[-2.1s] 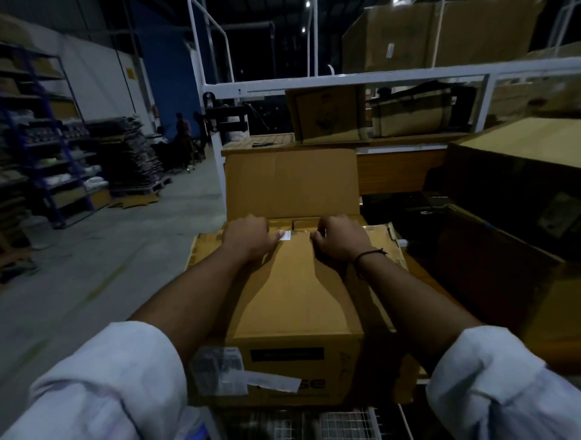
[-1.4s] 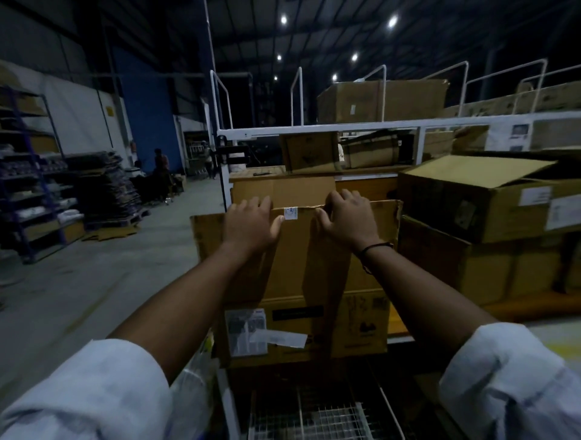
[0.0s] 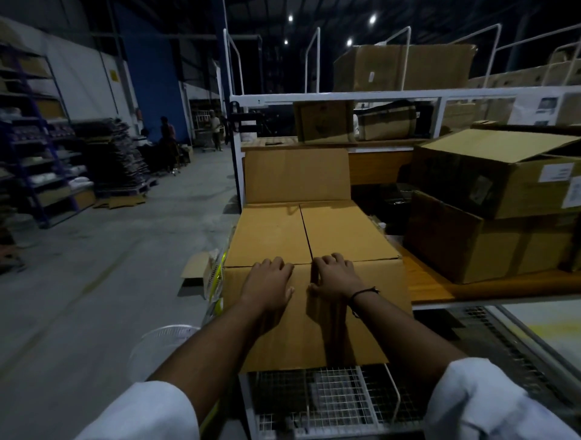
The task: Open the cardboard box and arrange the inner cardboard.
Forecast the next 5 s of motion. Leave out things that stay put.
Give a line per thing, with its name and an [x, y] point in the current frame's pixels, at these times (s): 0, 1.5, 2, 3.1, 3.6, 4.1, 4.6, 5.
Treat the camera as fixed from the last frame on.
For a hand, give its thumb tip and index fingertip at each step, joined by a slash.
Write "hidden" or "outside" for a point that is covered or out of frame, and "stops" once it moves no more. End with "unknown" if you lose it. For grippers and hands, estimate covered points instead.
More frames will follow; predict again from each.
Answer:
left hand: [294, 285]/[290, 264] [243, 261]/[235, 261] [301, 259]/[295, 251] [348, 273]/[339, 260] [309, 287]/[304, 262] [303, 290]/[297, 257] [278, 302]/[269, 263] [276, 303]/[262, 262]
right hand: [309, 285]/[314, 263] [257, 256]/[264, 249] [311, 241]/[319, 225] [390, 255]/[399, 257] [315, 291]/[318, 259] [315, 296]/[315, 263] [339, 298]/[344, 262] [347, 298]/[355, 258]

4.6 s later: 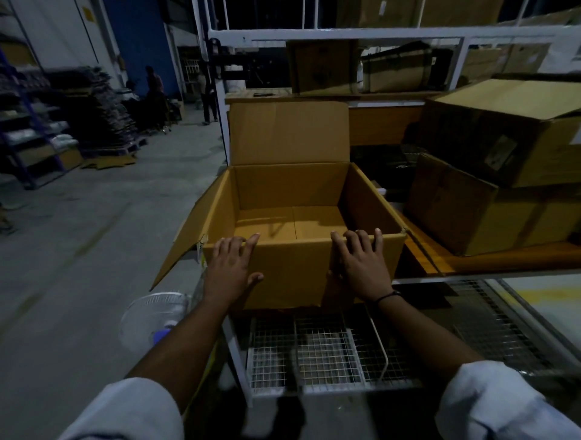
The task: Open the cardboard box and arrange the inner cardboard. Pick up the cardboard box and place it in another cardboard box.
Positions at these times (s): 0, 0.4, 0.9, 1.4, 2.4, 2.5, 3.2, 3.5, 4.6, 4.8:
large brown cardboard box: [297, 231] [296, 232] [296, 230] [297, 231] [306, 207] stops
smaller cardboard box with white labels: [505, 132] [505, 132] [505, 132] [505, 132] [505, 132] [505, 132] [505, 132] [505, 132] outside outside
left hand: [262, 278]/[252, 235] [259, 279]/[243, 234] [257, 277]/[242, 237] [299, 271]/[278, 235] [392, 220]/[379, 199] [408, 214]/[396, 193] [532, 179]/[520, 159] [569, 156]/[560, 128] [522, 128]/[521, 110] [514, 128]/[514, 110]
right hand: [330, 274]/[337, 234] [338, 274]/[349, 231] [346, 270]/[362, 233] [336, 262]/[355, 232] [400, 217]/[408, 204] [419, 212]/[428, 199] [578, 181]/outside outside outside outside

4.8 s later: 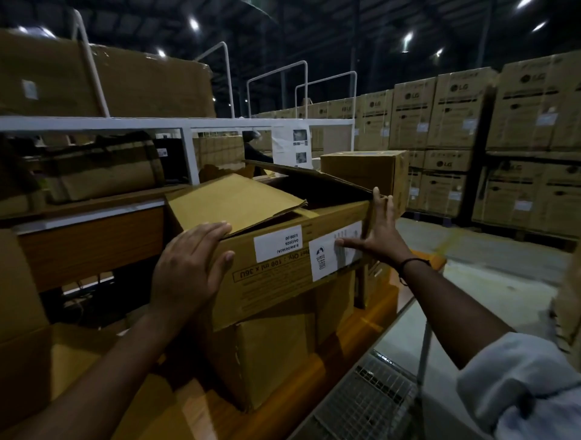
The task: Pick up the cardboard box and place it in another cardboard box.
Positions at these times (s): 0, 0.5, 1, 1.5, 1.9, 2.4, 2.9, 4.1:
smaller cardboard box with white labels: [272, 234] [277, 242] [269, 250] [248, 269] [113, 351] hidden hidden hidden
left hand: [230, 253]/[226, 226] [230, 286]/[200, 230] [219, 292]/[181, 234] [194, 316]/[150, 252] [55, 404]/outside unknown
right hand: [338, 243]/[374, 189] [337, 254]/[377, 199] [331, 266]/[368, 205] [330, 281]/[375, 218] [279, 337]/[347, 239] outside/[155, 326] unknown

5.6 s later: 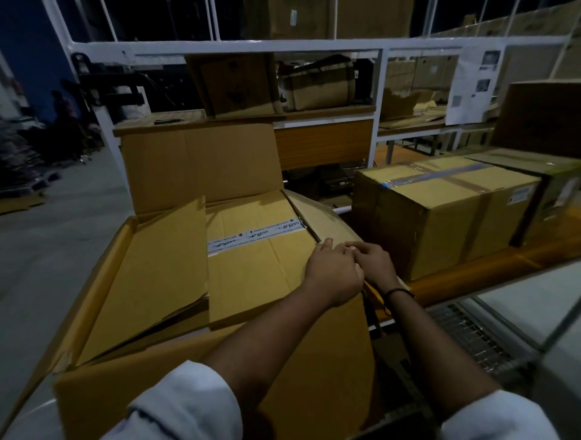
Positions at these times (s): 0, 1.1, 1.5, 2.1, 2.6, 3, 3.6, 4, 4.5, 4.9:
smaller cardboard box with white labels: [218, 277] [222, 271] [209, 276] [207, 272] [207, 266] [213, 264] [205, 254] [166, 273] [170, 314] [184, 304]
left hand: [356, 263]/[347, 247] [134, 272]/[125, 240] [64, 318]/[54, 302] [61, 323]/[59, 306] [117, 293]/[117, 271] [143, 274]/[135, 249] [148, 213]/[156, 199] [120, 217]/[102, 242] outside/[158, 333] [175, 424]/[150, 318]
right hand: [352, 247]/[344, 244] [154, 271]/[155, 253] [75, 326]/[66, 309] [106, 310]/[113, 296] [181, 265]/[197, 249] [187, 251]/[202, 240] [178, 198]/[192, 200] [124, 216]/[152, 230] [177, 428]/[191, 324] [179, 423]/[199, 310]

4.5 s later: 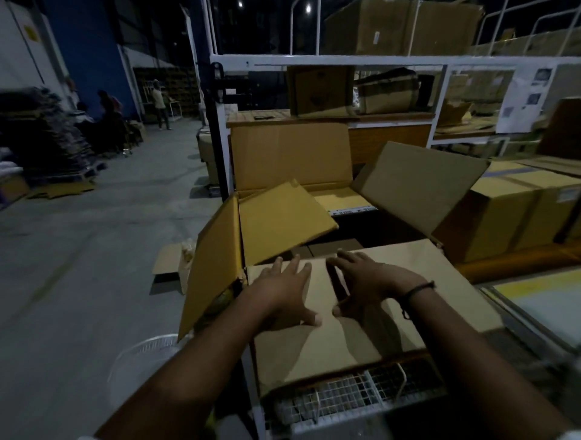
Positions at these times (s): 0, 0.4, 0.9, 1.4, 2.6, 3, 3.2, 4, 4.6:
left hand: [318, 319]/[308, 259] [320, 321]/[311, 245] [326, 315]/[310, 253] [328, 307]/[305, 251] [329, 309]/[303, 255] [326, 295]/[291, 226] [312, 292]/[259, 232] [317, 251]/[275, 237] [303, 232]/[286, 234]
right hand: [337, 313]/[328, 257] [326, 318]/[336, 247] [348, 291]/[351, 248] [357, 292]/[362, 252] [323, 296]/[327, 257] [317, 293]/[325, 258] [316, 295]/[325, 261] [316, 268]/[324, 259] [315, 224]/[319, 224]

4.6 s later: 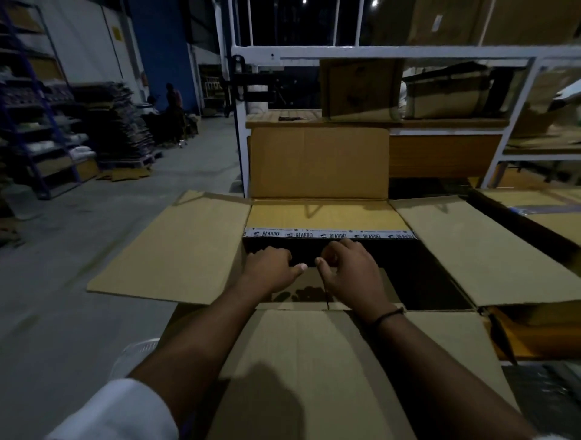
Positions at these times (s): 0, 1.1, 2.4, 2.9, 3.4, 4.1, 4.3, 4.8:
smaller cardboard box with white labels: [327, 270] [322, 260] [319, 258] [321, 265] [321, 265] [321, 265] [320, 266] [315, 269]
left hand: [305, 264]/[287, 262] [308, 199]/[308, 173] [312, 201]/[306, 169] [301, 211]/[294, 182] [302, 211]/[296, 183] [380, 216]/[366, 188] [425, 229]/[408, 200] [505, 246]/[489, 212]
right hand: [317, 260]/[323, 259] [332, 186]/[340, 158] [348, 185]/[361, 162] [341, 201]/[350, 173] [333, 214]/[344, 183] [407, 228]/[416, 191] [448, 241]/[456, 204] [522, 244]/[534, 210]

